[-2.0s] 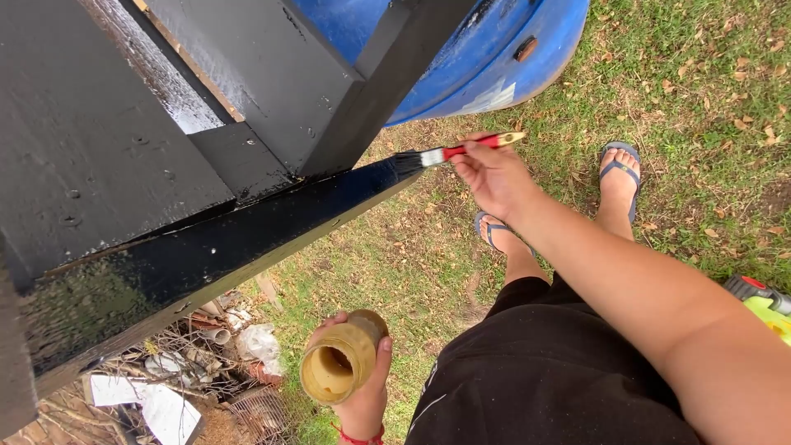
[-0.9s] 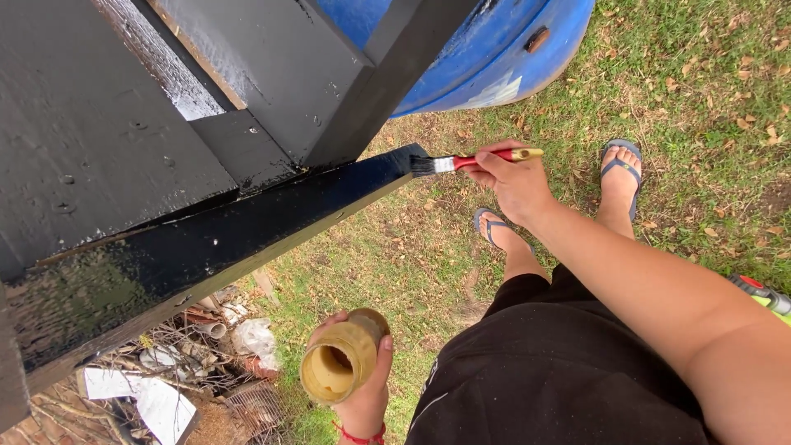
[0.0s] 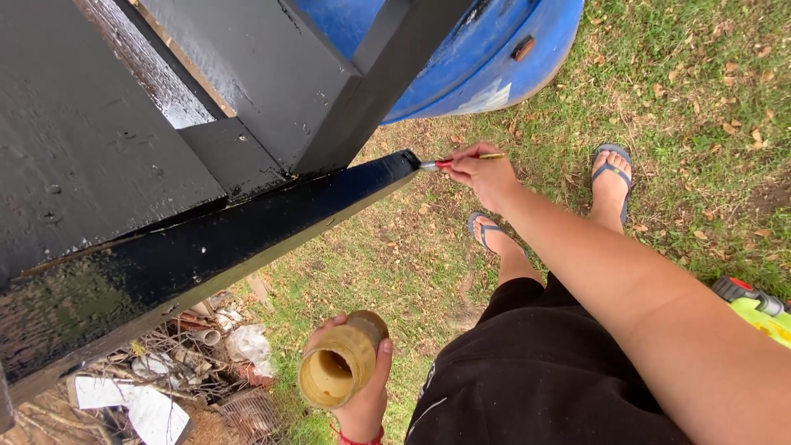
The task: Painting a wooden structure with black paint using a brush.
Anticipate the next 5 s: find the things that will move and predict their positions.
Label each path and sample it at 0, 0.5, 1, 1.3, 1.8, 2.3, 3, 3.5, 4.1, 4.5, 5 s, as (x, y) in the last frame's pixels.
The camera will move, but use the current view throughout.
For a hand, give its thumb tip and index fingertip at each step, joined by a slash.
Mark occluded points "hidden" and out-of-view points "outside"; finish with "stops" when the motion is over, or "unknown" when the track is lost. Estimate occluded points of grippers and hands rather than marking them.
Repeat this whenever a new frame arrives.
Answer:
red and yellow handled paintbrush: (455, 162) (458, 162) (464, 152) (457, 163) (467, 163) (475, 144) (445, 139) (378, 157) (435, 145) (330, 172) (362, 255)
open yellowish jar: (342, 360) (338, 360) (336, 359) (335, 359) (333, 357) (331, 359) (329, 359) (335, 354) (329, 348) (338, 340) (330, 345)
left hand: (388, 342)/(330, 323) (387, 339)/(331, 324) (383, 340)/(326, 324) (381, 339)/(328, 322) (379, 338)/(321, 323) (378, 338)/(322, 323) (375, 339)/(318, 323) (380, 334)/(328, 319) (374, 330)/(325, 314) stops
right hand: (455, 164)/(457, 159) (456, 154)/(456, 156) (467, 145)/(466, 146) (458, 155)/(457, 157) (466, 159)/(467, 163) (471, 138)/(473, 139) (439, 133)/(442, 146) (384, 137)/(390, 141) (430, 140)/(437, 150) (334, 138)/(355, 136) (365, 279)/(354, 262)

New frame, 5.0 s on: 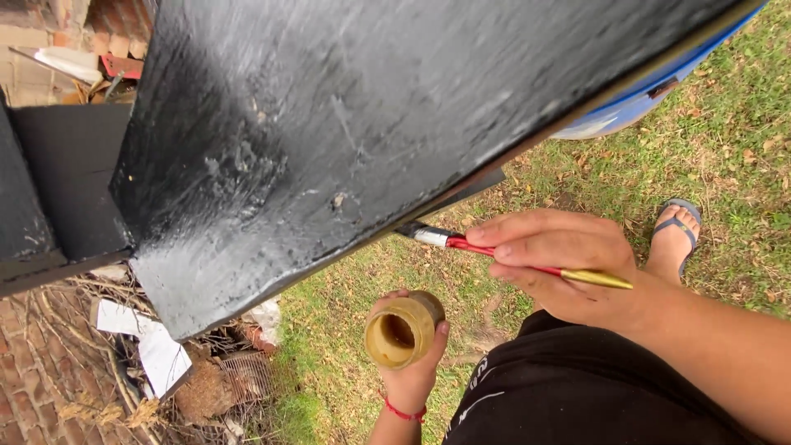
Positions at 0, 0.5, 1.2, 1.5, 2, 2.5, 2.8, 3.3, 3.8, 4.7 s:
red and yellow handled paintbrush: (501, 253) (490, 262) (495, 236) (521, 209) (517, 215) (553, 180) (479, 172) (480, 158) (510, 160) (535, 160)
left hand: (446, 324)/(402, 298) (450, 326)/(406, 297) (446, 326)/(400, 299) (448, 326)/(401, 296) (444, 324)/(391, 294) (442, 323)/(396, 294) (443, 324)/(397, 295) (444, 325)/(387, 292) (453, 318)/(403, 285) (445, 328)/(397, 297)
right hand: (495, 276)/(495, 258) (484, 287)/(490, 269) (486, 256)/(490, 241) (523, 228)/(521, 212) (527, 245)/(529, 227) (583, 177)/(585, 175) (471, 158)/(482, 165) (472, 146)/(478, 157) (506, 152)/(513, 164) (531, 163)/(530, 161)

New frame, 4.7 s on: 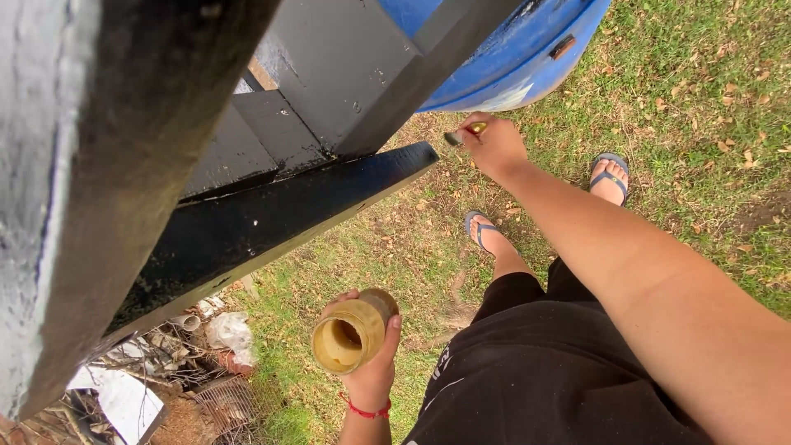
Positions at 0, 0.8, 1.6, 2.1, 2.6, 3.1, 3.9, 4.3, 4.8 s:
red and yellow handled paintbrush: (465, 132) (482, 135) (773, 167) outside outside outside outside outside (493, 293)
open yellowish jar: (353, 331) (354, 342) (418, 394) (448, 437) outside outside (456, 428) (443, 364) (371, 328)
left hand: (398, 318)/(344, 297) (399, 326)/(346, 308) (469, 401)/(401, 359) outside/(426, 397) outside/(416, 427) outside/(390, 444) (475, 418)/(401, 384) (492, 385)/(401, 327) (418, 335)/(341, 298)
right hand: (461, 136)/(460, 134) (479, 134)/(477, 142) (788, 177)/(776, 170) outside outside outside outside outside (500, 306)/(499, 310)

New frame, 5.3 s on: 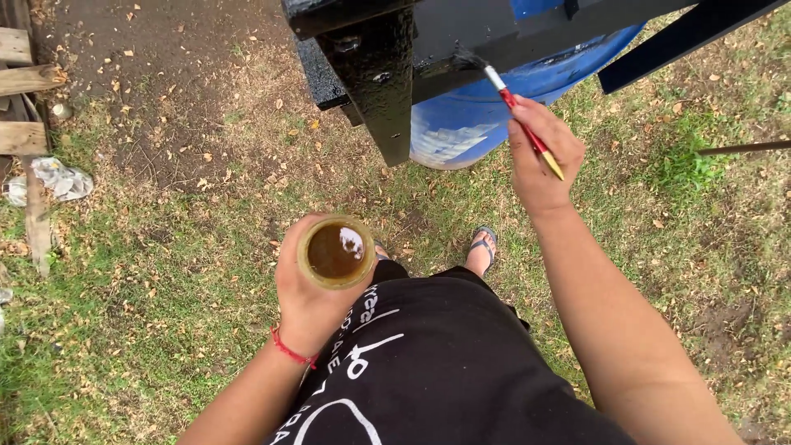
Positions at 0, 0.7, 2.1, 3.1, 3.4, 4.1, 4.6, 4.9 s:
red and yellow handled paintbrush: (514, 106) (469, 135) (478, 149) (545, 122) (437, 141) (484, 154) (489, 157) (534, 104)
open yellowish jar: (336, 252) (298, 272) (267, 266) (270, 266) (274, 272) (300, 288) (300, 317) (305, 315)
left hand: (375, 259)/(330, 217) (343, 284)/(299, 237) (316, 277)/(269, 228) (321, 271)/(271, 227) (326, 277)/(275, 231) (352, 288)/(299, 246) (354, 308)/(296, 271) (361, 309)/(302, 271)
right hand: (510, 120)/(513, 113) (467, 154)/(470, 144) (477, 148)/(477, 159) (530, 127)/(531, 120) (436, 152)/(431, 142) (479, 155)/(470, 156) (483, 164)/(478, 159) (528, 112)/(524, 102)

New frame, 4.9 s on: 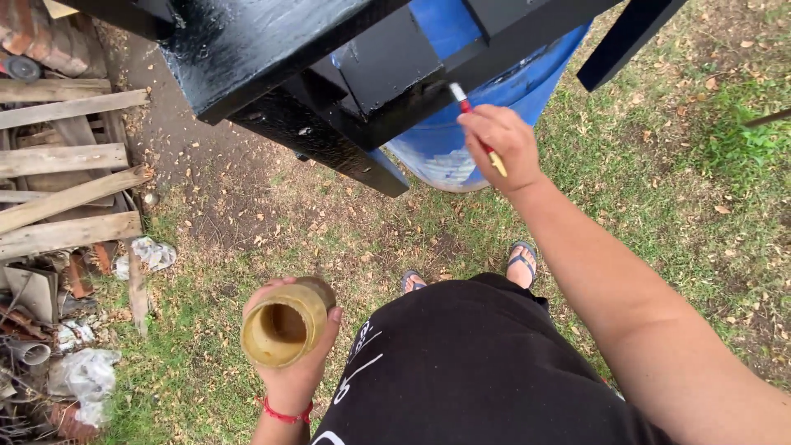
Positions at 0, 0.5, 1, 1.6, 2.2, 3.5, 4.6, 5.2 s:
red and yellow handled paintbrush: (472, 120) (494, 116) (494, 86) (516, 28) hidden hidden (491, 73) (517, 35)
open yellowish jar: (287, 321) (296, 312) (297, 288) (299, 279) (285, 283) (297, 281) (299, 290) (312, 286)
left hand: (337, 315)/(281, 286) (346, 304)/(289, 274) (346, 283)/(295, 253) (333, 283)/(296, 242) (315, 290)/(281, 242) (327, 286)/(291, 242) (329, 295)/(294, 248) (340, 297)/(309, 248)
right hand: (470, 128)/(462, 121) (484, 114)/(479, 107) (487, 78)/(503, 105) (502, 27)/(502, 35) (523, 50)/(499, 74) (470, 41)/(483, 79) (485, 65)/(482, 76) (508, 28)/(497, 39)

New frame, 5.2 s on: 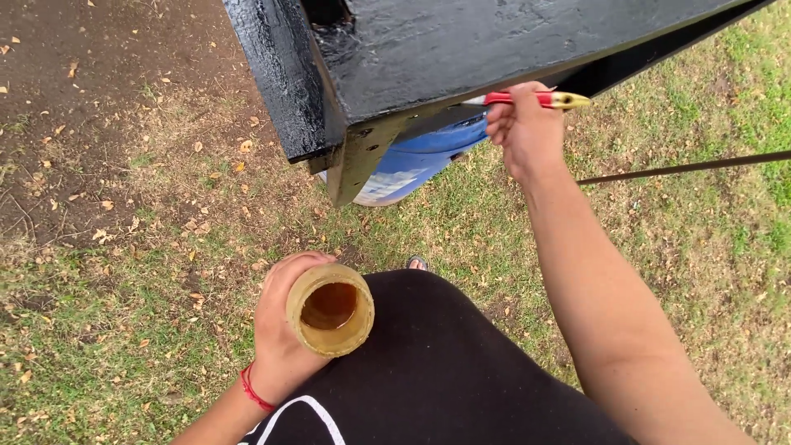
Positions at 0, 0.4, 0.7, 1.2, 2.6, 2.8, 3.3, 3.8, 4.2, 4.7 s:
red and yellow handled paintbrush: (519, 99) (492, 131) (490, 127) (505, 224) (395, 205) (426, 165) (547, 147) (432, 179) (496, 142) (469, 145)
open yellowish jar: (330, 308) (332, 308) (340, 307) (335, 291) (257, 343) (248, 351) (336, 313) (413, 308) (414, 303) (396, 308)
left hand: (362, 319)/(328, 266) (364, 316)/(329, 265) (371, 316)/(337, 260) (376, 308)/(339, 253) (314, 346)/(268, 286) (302, 356)/(261, 293) (382, 318)/(343, 264) (444, 306)/(412, 258) (445, 307)/(415, 259) (429, 308)/(395, 261)
right hand: (512, 90)/(504, 97) (486, 127)/(485, 143) (482, 128)/(482, 133) (496, 228)/(492, 222) (397, 208)/(395, 214) (427, 169)/(421, 170) (535, 154)/(525, 159) (433, 184)/(436, 192) (494, 143)/(493, 147) (473, 146)/(467, 165)

